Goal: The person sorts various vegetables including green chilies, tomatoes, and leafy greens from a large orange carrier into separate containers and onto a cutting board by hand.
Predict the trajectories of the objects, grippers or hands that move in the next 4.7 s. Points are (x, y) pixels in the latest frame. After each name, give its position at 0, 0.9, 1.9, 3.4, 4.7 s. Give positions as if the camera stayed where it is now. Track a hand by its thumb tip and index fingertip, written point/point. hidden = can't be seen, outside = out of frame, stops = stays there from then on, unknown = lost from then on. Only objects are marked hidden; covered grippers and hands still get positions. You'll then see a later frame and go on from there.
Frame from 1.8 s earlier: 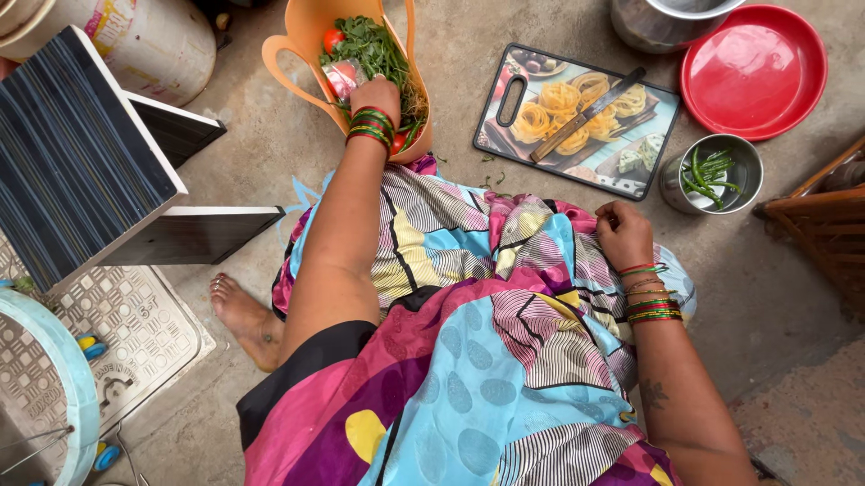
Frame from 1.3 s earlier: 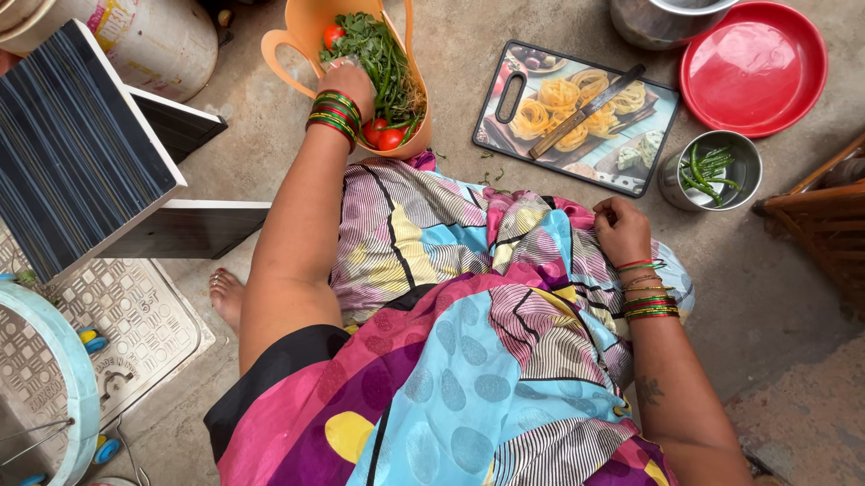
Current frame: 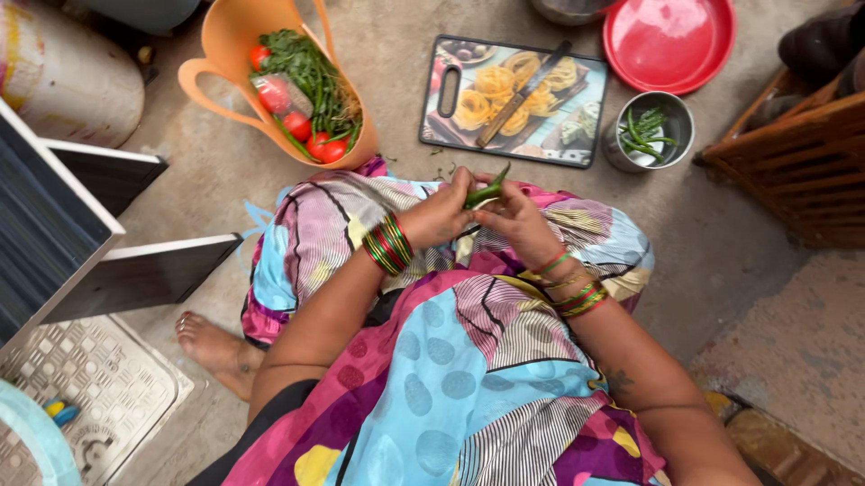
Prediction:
small handful of green chilies: (485, 192) (510, 190) (510, 194) (550, 193) (543, 195)
left hand: (471, 207)/(471, 180) (476, 211)/(474, 207) (477, 214)/(479, 211) (394, 111)/(384, 104) (316, 116)/(325, 99)
right hand: (480, 217)/(478, 184) (519, 186)/(507, 182) (503, 193)/(491, 194) (551, 186)/(538, 187) (530, 193)/(523, 189)

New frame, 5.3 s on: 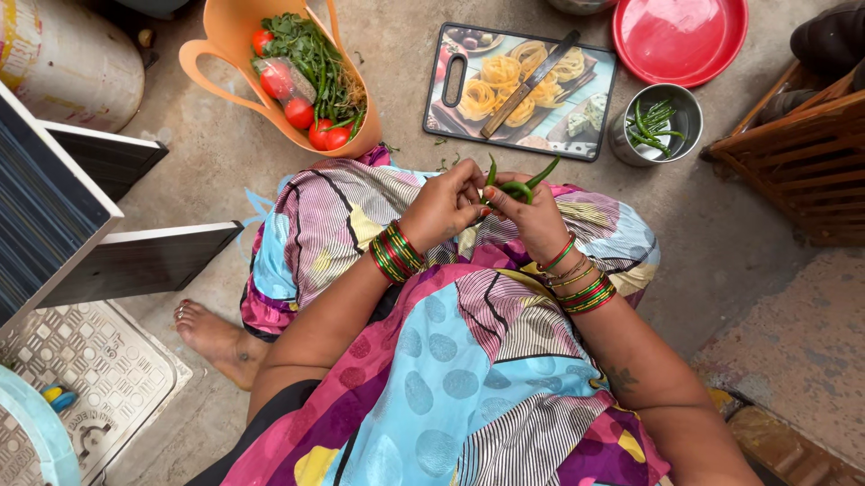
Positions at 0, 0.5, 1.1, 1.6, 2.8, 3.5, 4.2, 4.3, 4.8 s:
bunch of green chilies: (650, 127) (650, 127) (650, 127) (631, 117) (632, 114) (627, 113) (664, 101) (670, 98) (705, 77)
small handful of green chilies: (520, 188) (517, 197) (645, 143) hidden hidden hidden hidden hidden hidden
left hand: (485, 208)/(478, 188) (485, 187)/(485, 178) (409, 157)/(402, 118) (349, 170)/(343, 148) (348, 159)/(344, 154) stops
right hand: (489, 192)/(483, 184) (495, 193)/(496, 177) (631, 141)/(642, 131) (636, 149)/(638, 102) (620, 136)/(635, 121) (618, 140)/(625, 125) (655, 130)/(653, 124) (662, 126)/(659, 120) (682, 110)/(688, 94)

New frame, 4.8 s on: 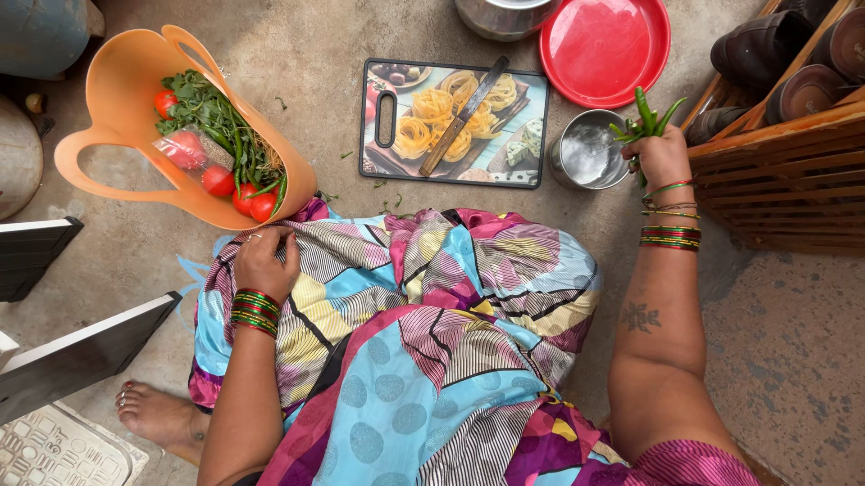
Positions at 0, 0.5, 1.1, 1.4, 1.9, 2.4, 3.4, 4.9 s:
bunch of green chilies: (647, 123) (610, 130) (621, 52) (597, 53) (595, 81) stops
left hand: (292, 237)/(288, 234) (293, 237)/(289, 235) (293, 228)/(289, 226) (290, 225)/(287, 222) (289, 228)/(285, 223) (272, 239)/(268, 236) (251, 157)/(244, 151) (239, 156)/(231, 153)
right hand: (629, 145)/(633, 129) (617, 144)/(615, 138) (622, 71)/(615, 64) (600, 71)/(605, 60) (629, 69)/(612, 59) (594, 138)/(596, 129) (520, 233)/(514, 228) (519, 232)/(516, 233)

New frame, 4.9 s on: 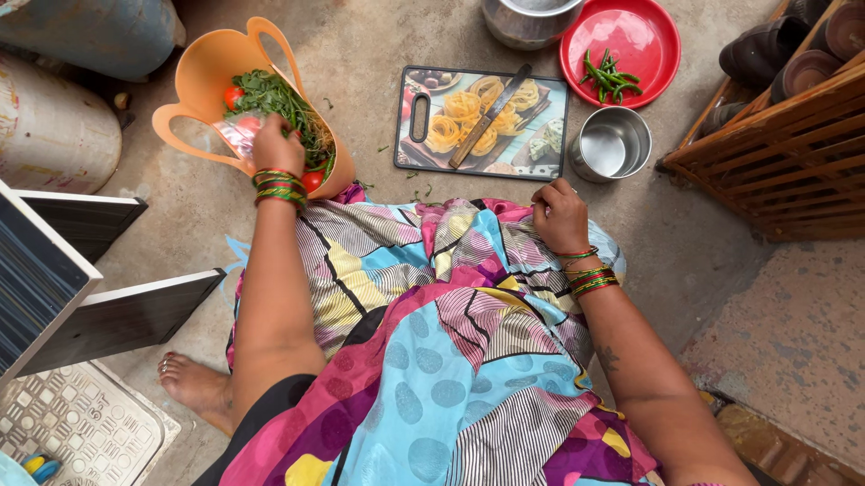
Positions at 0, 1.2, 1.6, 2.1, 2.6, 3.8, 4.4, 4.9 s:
pair of thin green chilies: hidden (449, 221) (450, 218) (463, 223) (468, 234) (454, 223) (614, 138) (595, 139)
left hand: (295, 132)/(288, 129) (433, 199)/(440, 192) (434, 202)/(441, 192) (461, 228)/(438, 194) (451, 217)/(447, 206) (442, 213)/(441, 209) (360, 153)/(356, 124) (338, 208)/(334, 195)
right hand: (540, 200)/(537, 200) (465, 222)/(461, 198) (470, 212)/(467, 199) (471, 209)/(470, 197) (468, 217)/(464, 212) (467, 228)/(458, 214) (605, 147)/(603, 137) (596, 135)/(596, 121)

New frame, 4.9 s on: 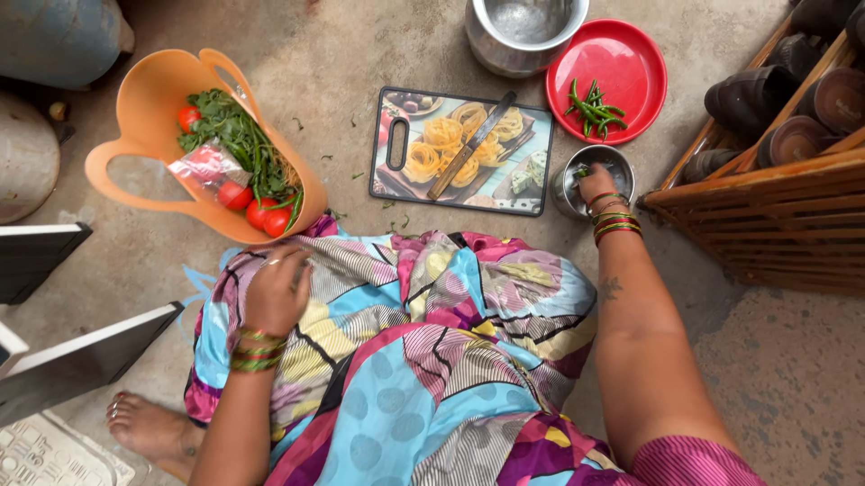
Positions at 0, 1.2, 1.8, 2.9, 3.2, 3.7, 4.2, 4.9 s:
pair of thin green chilies: (582, 174) (588, 177) (593, 167) (600, 187) (610, 141) (596, 109) hidden hidden
left hand: (311, 268)/(306, 255) (288, 251)/(282, 252) (288, 252)/(283, 254) (286, 254)/(280, 255) (285, 253)/(280, 252) (284, 248)/(280, 246) (285, 251)/(279, 263) (222, 161)/(209, 155)
right hand: (584, 170)/(584, 156) (579, 178)/(580, 174) (593, 169)/(588, 173) (601, 189)/(599, 187) (612, 145)/(613, 137) (607, 109)/(606, 93) (565, 172)/(566, 167) (583, 236)/(582, 232)

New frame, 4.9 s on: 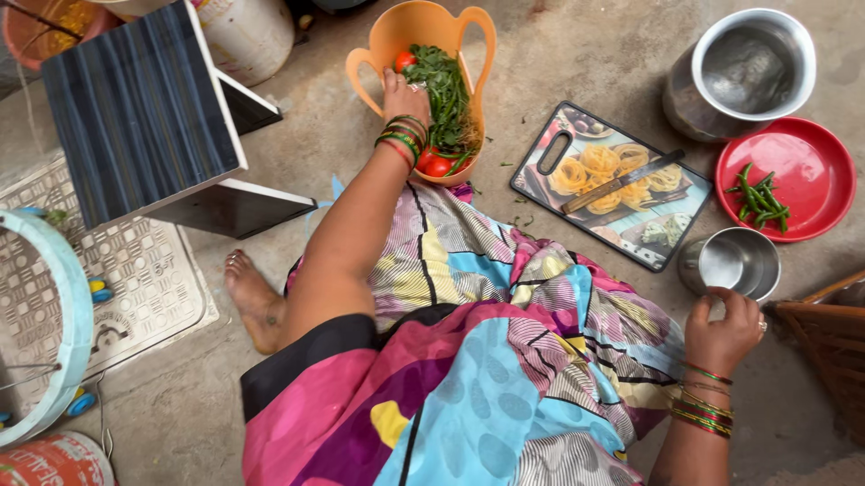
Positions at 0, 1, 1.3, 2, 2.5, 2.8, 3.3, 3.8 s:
small clear plastic packet: (409, 88) (191, 108) (206, 132) stops
red tomato: hidden (411, 96) (411, 96) (420, 104) (428, 111) (433, 115) (615, 251) (759, 264)
red tomato: (413, 131) (413, 131) (415, 129) (418, 127) (420, 125) (449, 127) (609, 290) (740, 293)
left hand: (418, 102)/(409, 93) (213, 138)/(189, 118) (429, 135)/(431, 125) (417, 112)/(416, 109) (422, 156)/(418, 107) (450, 151)/(443, 108) (591, 303)/(622, 247) (475, 194)/(472, 169)
right hand: (708, 302)/(709, 298) (701, 287)/(699, 284) (696, 284)/(695, 285) (697, 302)/(697, 296) (705, 313)/(707, 307) (671, 299)/(673, 292) (624, 267)/(615, 248) (744, 265)/(774, 257)

